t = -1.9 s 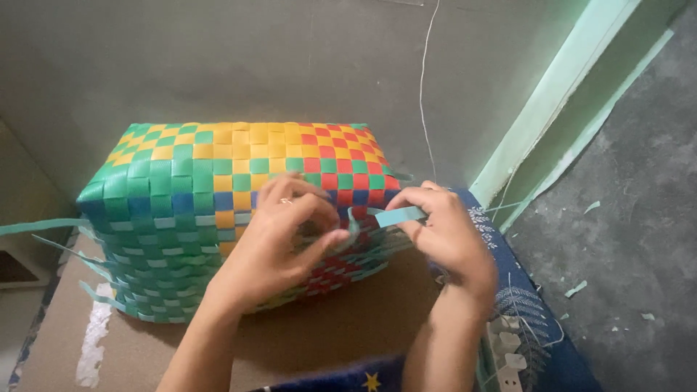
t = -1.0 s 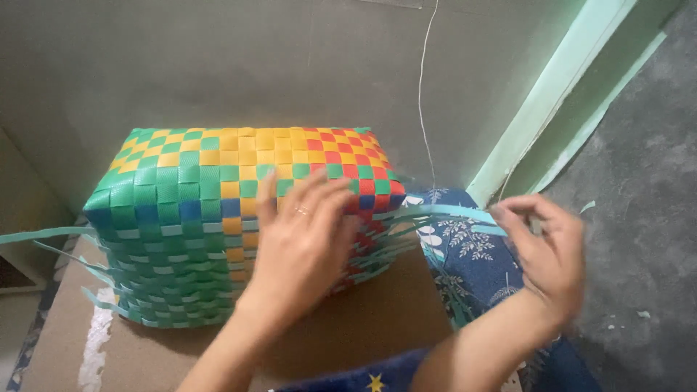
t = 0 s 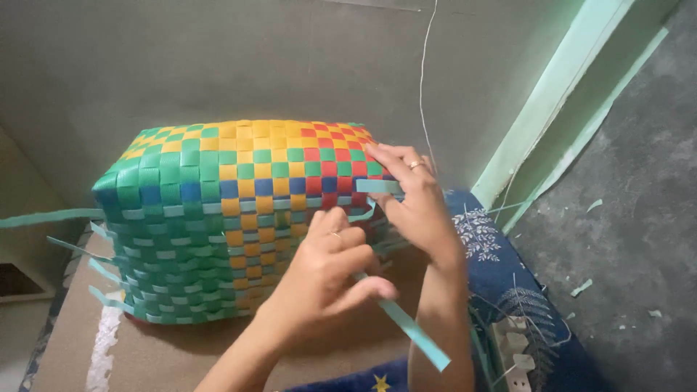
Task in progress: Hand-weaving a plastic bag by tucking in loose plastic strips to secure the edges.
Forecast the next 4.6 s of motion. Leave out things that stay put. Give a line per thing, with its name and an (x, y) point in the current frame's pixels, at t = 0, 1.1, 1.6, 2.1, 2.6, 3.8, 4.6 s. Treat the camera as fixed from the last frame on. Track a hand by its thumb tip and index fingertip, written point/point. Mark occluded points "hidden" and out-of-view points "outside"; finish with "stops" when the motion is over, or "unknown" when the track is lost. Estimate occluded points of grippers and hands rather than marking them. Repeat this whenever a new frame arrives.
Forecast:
light blue plastic weaving strip: (387, 305) (372, 225) (380, 229) (373, 264) (380, 230) (317, 241) (309, 248)
light blue plastic strip with angled tip: (379, 186) (408, 190) (404, 192) (404, 198) (401, 196) (404, 198) (396, 205)
left hand: (396, 289)/(369, 279) (364, 230)/(353, 255) (372, 239)/(366, 260) (393, 327)/(398, 311) (357, 249)/(360, 237) (385, 261)/(383, 248) (372, 255)/(371, 239)
right hand: (377, 197)/(369, 151) (404, 199)/(387, 166) (388, 199)/(390, 171) (396, 205)/(392, 176) (382, 189)/(387, 170) (387, 184)/(388, 170) (381, 190)/(391, 179)

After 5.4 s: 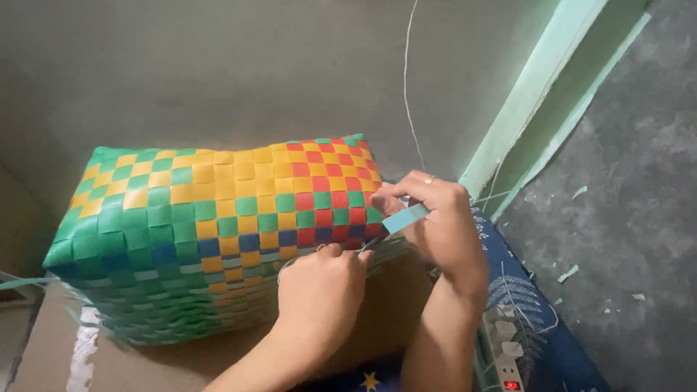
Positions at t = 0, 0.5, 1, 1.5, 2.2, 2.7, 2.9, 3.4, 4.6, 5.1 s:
multicolored woven plastic bag: (216, 237) (213, 240) (204, 236) (208, 245) (207, 246) (204, 249) (209, 252) (198, 252) (214, 247) (209, 233)
light blue plastic weaving strip: (285, 265) (362, 260) (310, 246) (348, 276) (446, 182) (448, 179) (467, 191) (393, 149) stops
light blue plastic strip with angled tip: (404, 219) (420, 225) (419, 216) (451, 213) (441, 207) (428, 199) (450, 162) (371, 207) (344, 181) (335, 171)
left hand: (362, 258)/(346, 267) (358, 283)/(350, 282) (355, 255)/(345, 262) (293, 194)/(276, 176) (274, 177)/(247, 156) (269, 173)/(245, 155) (269, 174)/(247, 155) (261, 174)/(242, 152) unknown
right hand: (375, 202)/(380, 195) (393, 216)/(384, 199) (394, 237)/(392, 217) (416, 223)/(415, 216) (492, 178)/(499, 175) (496, 190)/(508, 185) (473, 199)/(509, 155) (368, 224)/(368, 184) (309, 223)/(351, 162) (316, 213)/(349, 160)

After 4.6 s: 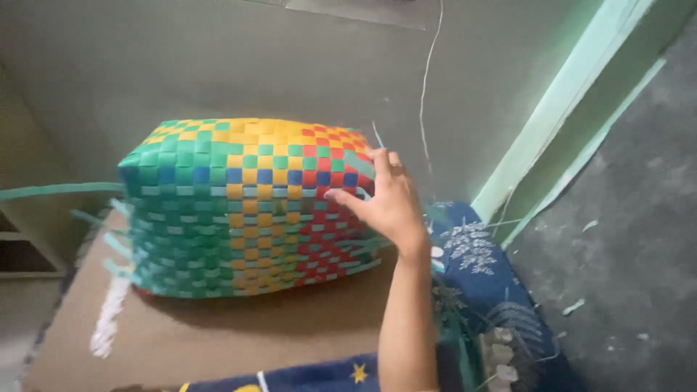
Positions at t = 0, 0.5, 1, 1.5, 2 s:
multicolored woven plastic bag: (251, 207) (250, 192) (259, 196) (245, 192) (242, 203)
right hand: (328, 197)/(368, 153) (334, 190)/(366, 150) (340, 195)/(363, 151) (358, 176)/(371, 149) (356, 197)/(379, 169)

